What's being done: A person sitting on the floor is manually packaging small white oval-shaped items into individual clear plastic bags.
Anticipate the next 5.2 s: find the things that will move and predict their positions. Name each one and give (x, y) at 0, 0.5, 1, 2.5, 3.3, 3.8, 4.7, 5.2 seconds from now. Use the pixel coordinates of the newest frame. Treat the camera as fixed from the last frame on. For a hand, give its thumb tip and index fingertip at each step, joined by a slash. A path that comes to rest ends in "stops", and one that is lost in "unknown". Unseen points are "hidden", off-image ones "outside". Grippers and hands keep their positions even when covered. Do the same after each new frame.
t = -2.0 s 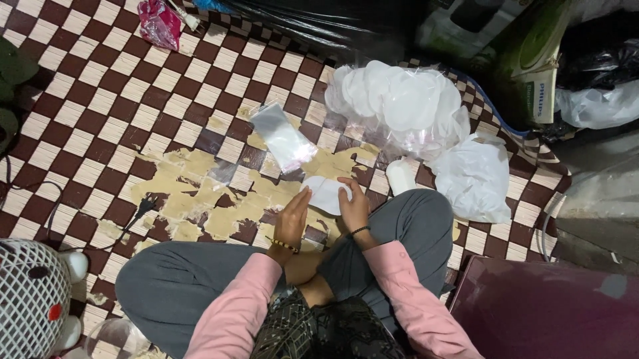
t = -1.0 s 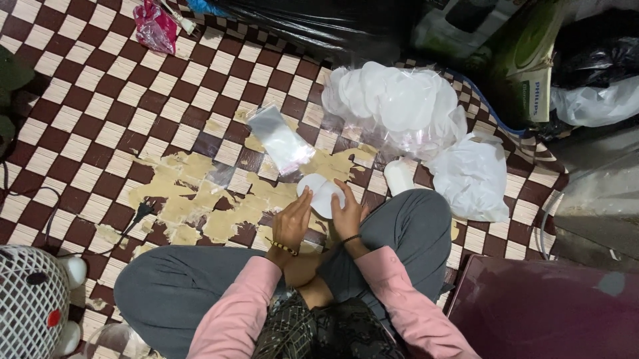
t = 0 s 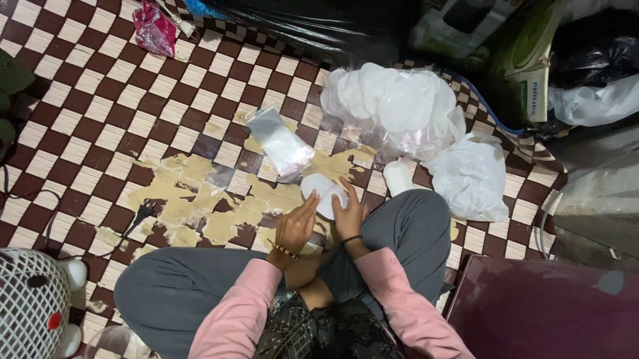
white oval pads in clear bag: (323, 193) (318, 198) (297, 199) (289, 201) (294, 196) (295, 197) (294, 194) (280, 193)
left hand: (313, 210)/(319, 195) (294, 197)/(291, 193) (272, 197)/(253, 188) (275, 193)/(260, 192) (296, 202)/(288, 187) (279, 196)/(275, 183) (289, 198)/(289, 189) (277, 193)/(280, 200)
right hand: (335, 196)/(341, 179) (326, 198)/(341, 176) (318, 205)/(321, 209) (313, 208)/(312, 204) (313, 205)/(318, 198) (312, 207)/(318, 206) (314, 205)/(322, 206) (341, 185)/(358, 191)

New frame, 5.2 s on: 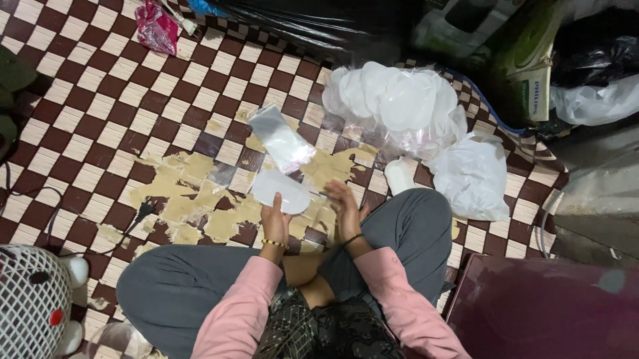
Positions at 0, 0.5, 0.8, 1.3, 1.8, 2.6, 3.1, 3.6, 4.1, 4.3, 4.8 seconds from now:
white oval pads in clear bag: (281, 191) (304, 195) (301, 190) (346, 138) (434, 90) (440, 98) stops
stack of white oval pads: (399, 177) (399, 177) (399, 177) (399, 177) (399, 177) (395, 172) (390, 169) (372, 166) (367, 177) (365, 177) (336, 181)
small clear plastic bag: hidden hidden hidden hidden hidden hidden (282, 161) (229, 170) (249, 179) hidden hidden
left hand: (277, 191)/(279, 198) (306, 201)/(296, 190) (302, 200)/(290, 189) (290, 196)/(290, 188) (289, 203)/(290, 194) (294, 189)/(286, 167) (290, 184)/(281, 167) (259, 189)/(251, 172) (268, 191)/(269, 190) (280, 197)/(285, 192) (310, 206)/(307, 188)
right hand: (341, 184)/(358, 190) (318, 200)/(322, 190) (321, 201)/(325, 191) (359, 159)/(370, 152) (435, 112)/(437, 109) (393, 183)/(393, 180) (390, 181)/(391, 180) (382, 174)/(381, 179) (390, 173)/(392, 167) (388, 176)/(388, 177) (349, 185)/(351, 180)

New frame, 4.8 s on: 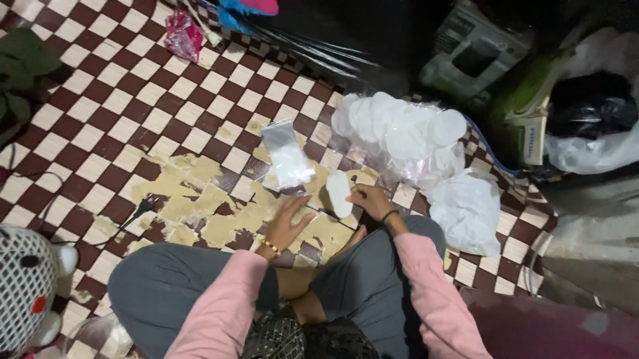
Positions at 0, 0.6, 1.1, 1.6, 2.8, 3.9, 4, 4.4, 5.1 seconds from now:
stack of white oval pads: (339, 193) (304, 212) (308, 214) (309, 214) (312, 219) (347, 221) (349, 227) (354, 233) (354, 233)
white oval pads: hidden hidden hidden hidden hidden (314, 224) (315, 237) (316, 238) (358, 210)
left hand: (312, 215)/(310, 198) (307, 216)/(297, 192) (312, 219)/(300, 190) (313, 219)/(302, 190) (318, 224)/(306, 194) (309, 220)/(295, 215) (310, 234)/(303, 226) (312, 236)/(309, 223) (293, 237)/(292, 238)
right hand: (349, 200)/(351, 196) (316, 217)/(316, 211) (316, 217)/(313, 218) (317, 216)/(313, 217) (312, 221)/(316, 220) (333, 224)/(340, 214) (336, 239)/(349, 223) (327, 244)/(327, 239) (369, 221)/(374, 205)

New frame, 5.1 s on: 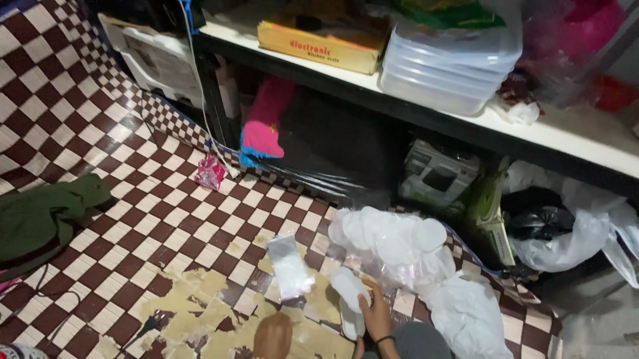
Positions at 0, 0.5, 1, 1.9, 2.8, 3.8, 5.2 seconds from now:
white oval pads: (349, 288) (341, 292) (339, 293) (338, 292) (304, 320) (311, 310) (313, 304)
small clear plastic bag: hidden (291, 313) (281, 308) (259, 299) (291, 310) (305, 307) (309, 303)
left hand: (287, 325)/(286, 327) (283, 320)/(285, 316) (273, 321)/(274, 316) (254, 302)/(254, 297) (283, 303)/(289, 298) (290, 311)/(300, 296) (292, 310)/(303, 299)
right hand: (362, 299)/(365, 282) (355, 299)/(355, 281) (353, 300)/(353, 281) (350, 299)/(352, 281) (318, 327)/(315, 325) (322, 317)/(319, 313) (328, 307)/(324, 306)

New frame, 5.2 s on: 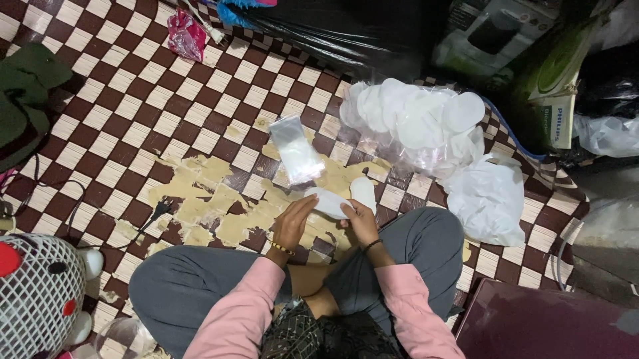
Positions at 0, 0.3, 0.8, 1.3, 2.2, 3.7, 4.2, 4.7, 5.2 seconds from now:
white oval pads: (329, 203) (329, 203) (328, 199) (330, 198) (333, 197) (317, 202) (315, 203) (327, 205) (324, 213)
left hand: (306, 211)/(318, 200) (308, 211)/(321, 202) (315, 217)/(329, 204) (314, 215)/(328, 203) (312, 200)/(314, 181) (296, 194)/(292, 181) (306, 200)/(301, 187) (306, 202)/(315, 204) (274, 189)/(295, 182)
right hand: (344, 206)/(340, 204) (343, 206)/(339, 203) (341, 204)/(339, 198) (347, 200)/(340, 192) (357, 191)/(351, 176) (328, 207)/(330, 229) (331, 211)/(325, 207) (330, 208)/(333, 202) (329, 211)/(335, 216)

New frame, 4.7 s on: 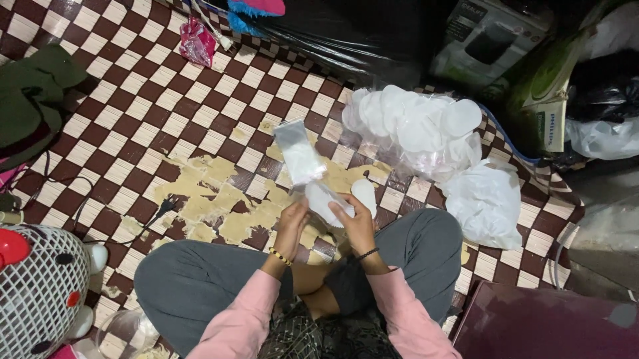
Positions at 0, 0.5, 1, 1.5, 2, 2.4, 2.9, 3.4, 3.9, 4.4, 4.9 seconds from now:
white oval pads: (327, 203) (325, 210) (321, 211) (317, 210) (311, 207) (311, 207) (308, 214) (313, 212) (313, 208) (300, 195) (254, 151)
small clear plastic bag: (326, 203) (327, 208) (322, 211) (320, 211) (315, 210) (315, 210) (309, 218) (314, 216) (313, 212) (299, 199) (256, 156)
left hand: (308, 200)/(316, 202) (277, 186)/(298, 180) (285, 193)/(301, 187) (302, 208)/(299, 198) (305, 203)/(296, 207) (308, 209)/(299, 213) (301, 217)/(285, 192) (309, 226)/(296, 196) (306, 222)/(294, 194) (296, 216)/(284, 200) (254, 170)/(240, 165)
right hand: (330, 206)/(333, 201) (330, 209)/(335, 214) (328, 211)/(333, 213) (327, 214)/(335, 214) (325, 213)/(332, 213) (325, 215)/(333, 215) (330, 209)/(334, 195) (324, 214)/(330, 203) (320, 220)/(325, 208) (333, 207)/(339, 194) (366, 201)/(369, 199)

